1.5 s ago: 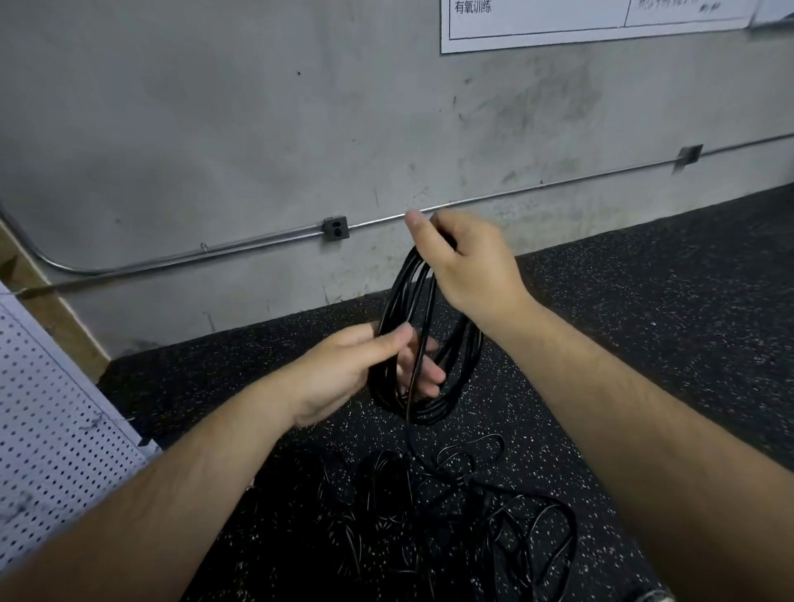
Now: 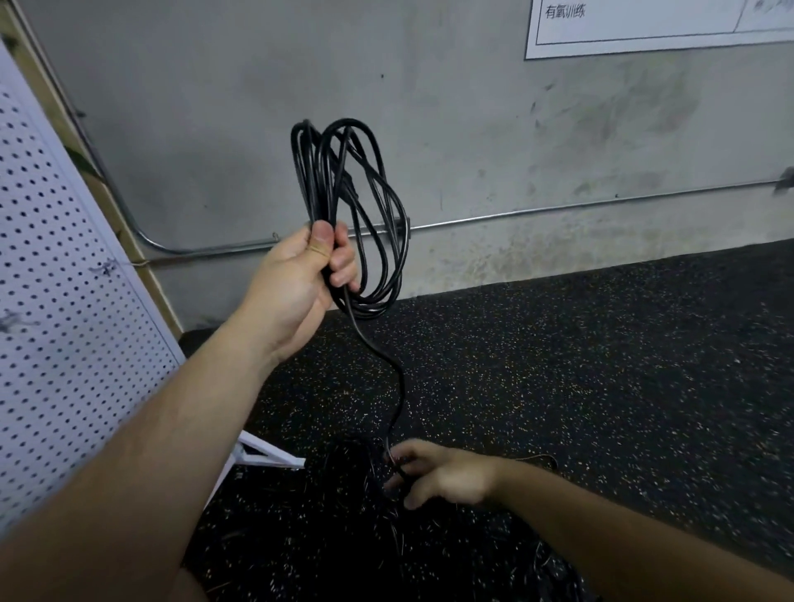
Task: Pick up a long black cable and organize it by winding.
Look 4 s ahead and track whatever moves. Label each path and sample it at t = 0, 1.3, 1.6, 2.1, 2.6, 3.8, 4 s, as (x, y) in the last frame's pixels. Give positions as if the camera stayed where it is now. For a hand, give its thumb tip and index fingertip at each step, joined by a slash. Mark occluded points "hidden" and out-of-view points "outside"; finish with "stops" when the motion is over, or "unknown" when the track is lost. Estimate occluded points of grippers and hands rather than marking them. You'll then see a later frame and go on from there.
long black cable: (347, 223) (471, 284) (497, 297) (463, 282) (445, 278) (495, 311) (492, 307)
left hand: (330, 222)/(348, 241) (455, 284)/(465, 308) (499, 278)/(496, 315) (489, 294)/(474, 292) (482, 300)/(454, 302) (535, 353)/(500, 318) (518, 332)/(499, 316)
right hand: (408, 498)/(389, 464) (557, 231)/(551, 237) (528, 238)/(552, 260) (562, 269)/(550, 273) (557, 251)/(567, 270) (534, 228)/(511, 225) (545, 219)/(523, 236)

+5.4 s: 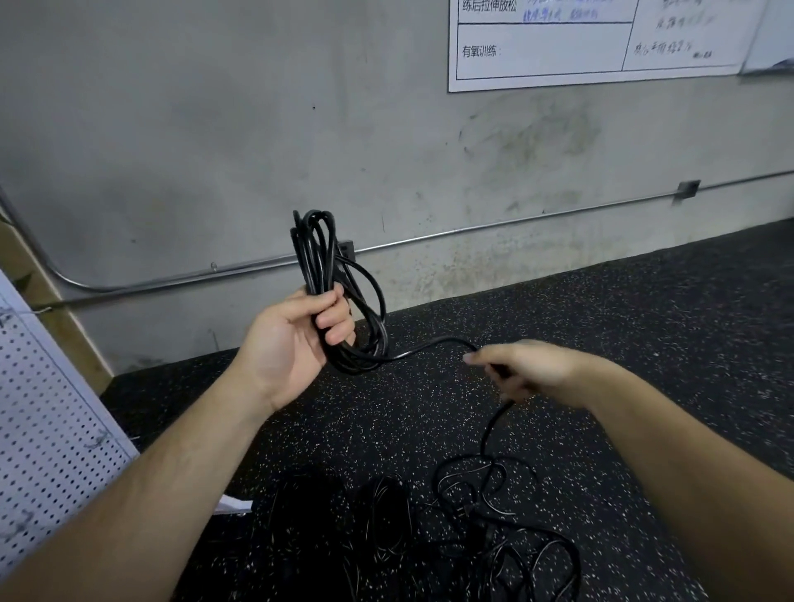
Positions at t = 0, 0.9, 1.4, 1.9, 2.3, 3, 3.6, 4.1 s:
long black cable: (335, 292) (391, 311) (410, 329) (422, 339) (415, 339) (433, 331) (446, 358) (353, 268)
left hand: (338, 300)/(337, 297) (432, 359)/(416, 335) (455, 363)/(433, 346) (414, 358)/(377, 374) (407, 347)/(382, 369) (404, 334)/(396, 360) (425, 360)/(412, 374) (349, 276)/(348, 295)
right hand: (465, 358)/(498, 382) (421, 266)/(412, 240) (443, 245)/(445, 251) (415, 317)/(421, 280) (421, 327)/(401, 321) (444, 290)/(460, 300) (453, 312)/(458, 300) (344, 425)/(344, 410)

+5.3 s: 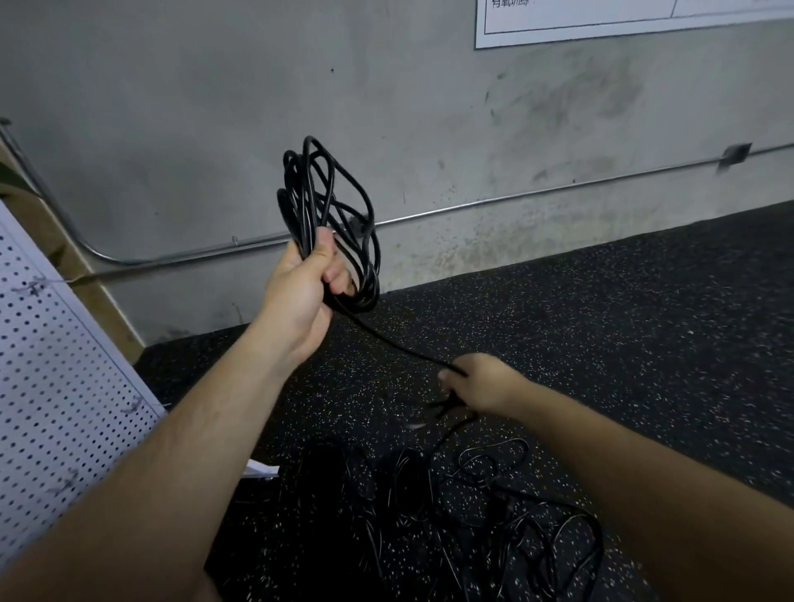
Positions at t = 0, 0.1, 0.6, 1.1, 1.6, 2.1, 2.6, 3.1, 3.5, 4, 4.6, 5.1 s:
long black cable: (329, 230) (329, 230) (375, 258) (402, 280) (405, 271) (419, 289) (376, 265) (382, 266) (385, 265) (358, 258) (384, 263) (379, 246)
left hand: (328, 232)/(333, 240) (331, 236)/(336, 244) (376, 270)/(377, 278) (402, 293)/(401, 278) (411, 281)/(411, 292) (459, 293)/(457, 288) (407, 277)/(398, 285) (418, 280)/(409, 297) (414, 274)/(408, 274) (384, 262)/(375, 265) (414, 292)/(403, 287) (392, 259)/(386, 276)
right hand: (442, 373)/(451, 393) (455, 360)/(466, 379) (493, 319)/(504, 326) (502, 288)/(501, 303) (470, 251)/(460, 260) (426, 261)/(403, 257) (428, 304)/(447, 343) (451, 342)/(463, 358) (484, 292)/(482, 314) (505, 274)/(494, 281) (492, 262)/(488, 219) (466, 312)/(477, 289)

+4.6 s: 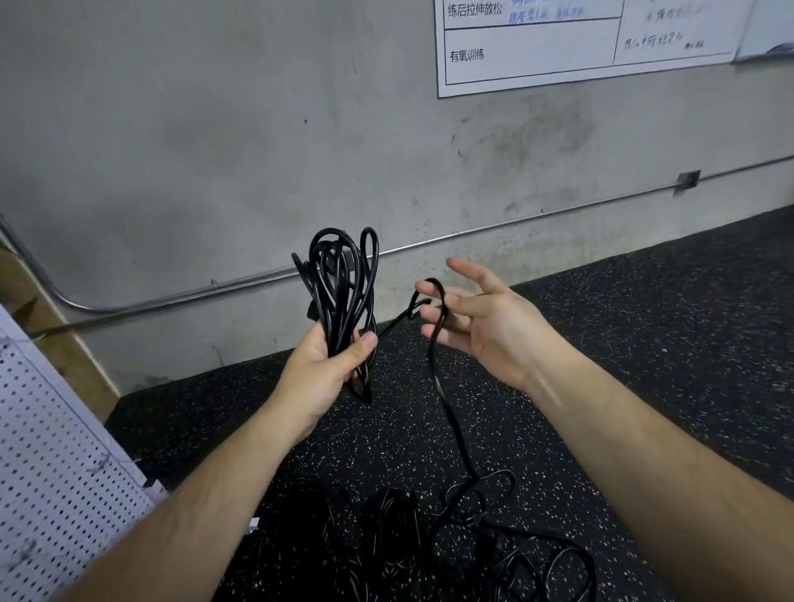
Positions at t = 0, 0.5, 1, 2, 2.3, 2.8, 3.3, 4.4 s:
long black cable: (344, 310) (336, 296) (324, 294) (339, 312) (380, 322) (366, 317) (364, 333) (385, 337)
left hand: (374, 337)/(365, 332) (349, 308)/(345, 323) (328, 290)/(331, 313) (350, 318)/(357, 336) (383, 341)/(387, 352) (370, 325)/(368, 346) (371, 359)/(367, 345) (401, 361)/(401, 342)
right hand: (446, 305)/(441, 264) (427, 353)/(438, 329) (343, 419)/(362, 441) (447, 293)/(438, 287) (428, 361)/(418, 357) (392, 420)/(428, 433) (473, 338)/(471, 347) (408, 293)/(409, 301)

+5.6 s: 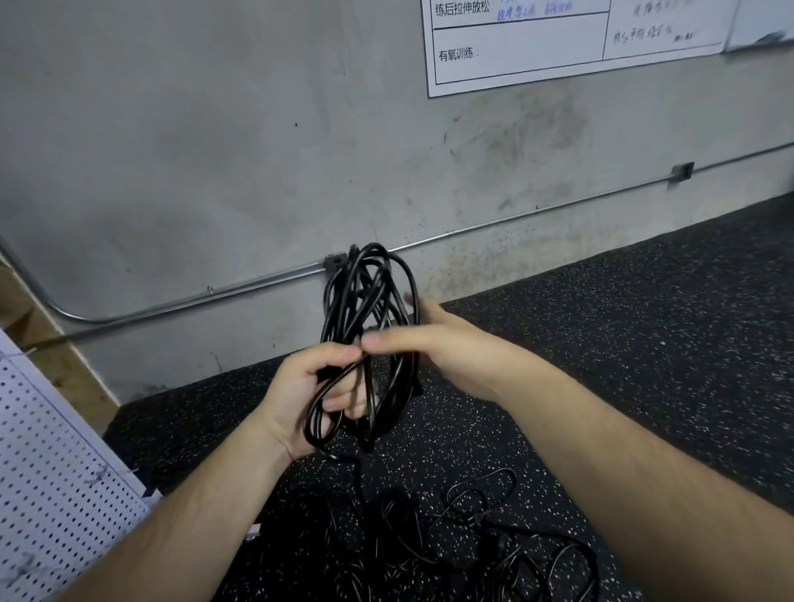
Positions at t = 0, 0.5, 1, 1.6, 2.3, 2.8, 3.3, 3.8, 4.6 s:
long black cable: (368, 341) (381, 345) (385, 339) (382, 362) (395, 368) (390, 353) (373, 383) (377, 394) (398, 370)
left hand: (372, 359)/(365, 373) (385, 372)/(342, 399) (389, 351)/(382, 358) (381, 350)/(373, 352) (363, 370)/(370, 356) (326, 349)/(346, 334) (326, 373)/(340, 359) (328, 373)/(350, 365) (389, 369)/(380, 351)
right hand: (356, 345)/(381, 309) (379, 362)/(378, 314) (391, 328)/(418, 295) (398, 338)/(426, 219) (427, 339)/(424, 331) (440, 333)/(423, 325) (420, 378)/(410, 392) (366, 436)/(364, 329) (388, 317)/(387, 321)

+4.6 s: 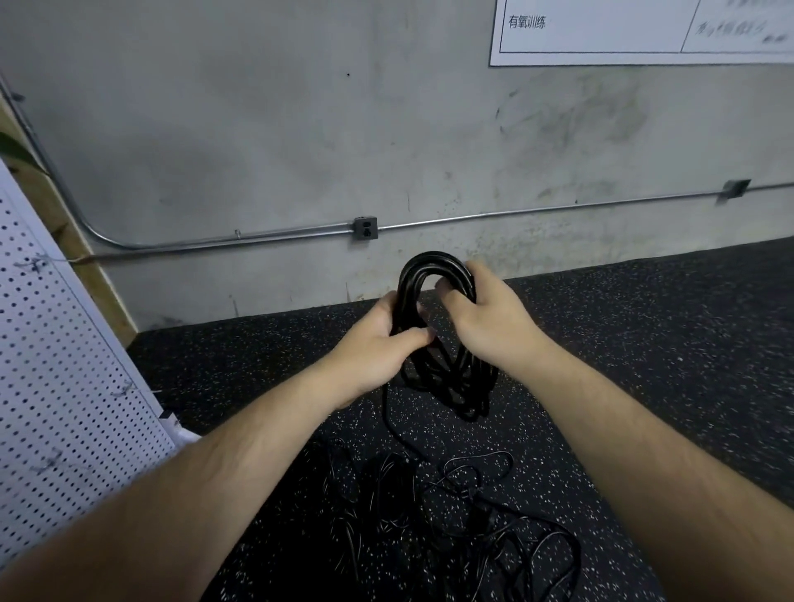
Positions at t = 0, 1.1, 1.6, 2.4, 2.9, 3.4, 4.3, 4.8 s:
long black cable: (443, 333) (435, 355) (432, 374) (483, 334) (500, 300) (479, 307) (459, 311) (449, 333)
left hand: (433, 330)/(427, 311) (424, 347)/(425, 332) (427, 360)/(436, 333) (428, 408)/(445, 375) (453, 386)/(456, 395) (375, 282)/(399, 313) (421, 285)/(425, 272) (433, 284)/(430, 290)
right hand: (442, 279)/(438, 283) (465, 323)/(459, 314) (427, 381)/(435, 338) (444, 308)/(479, 315) (481, 250)/(503, 275) (473, 281)/(499, 290) (458, 274)/(465, 297) (441, 263)/(441, 310)

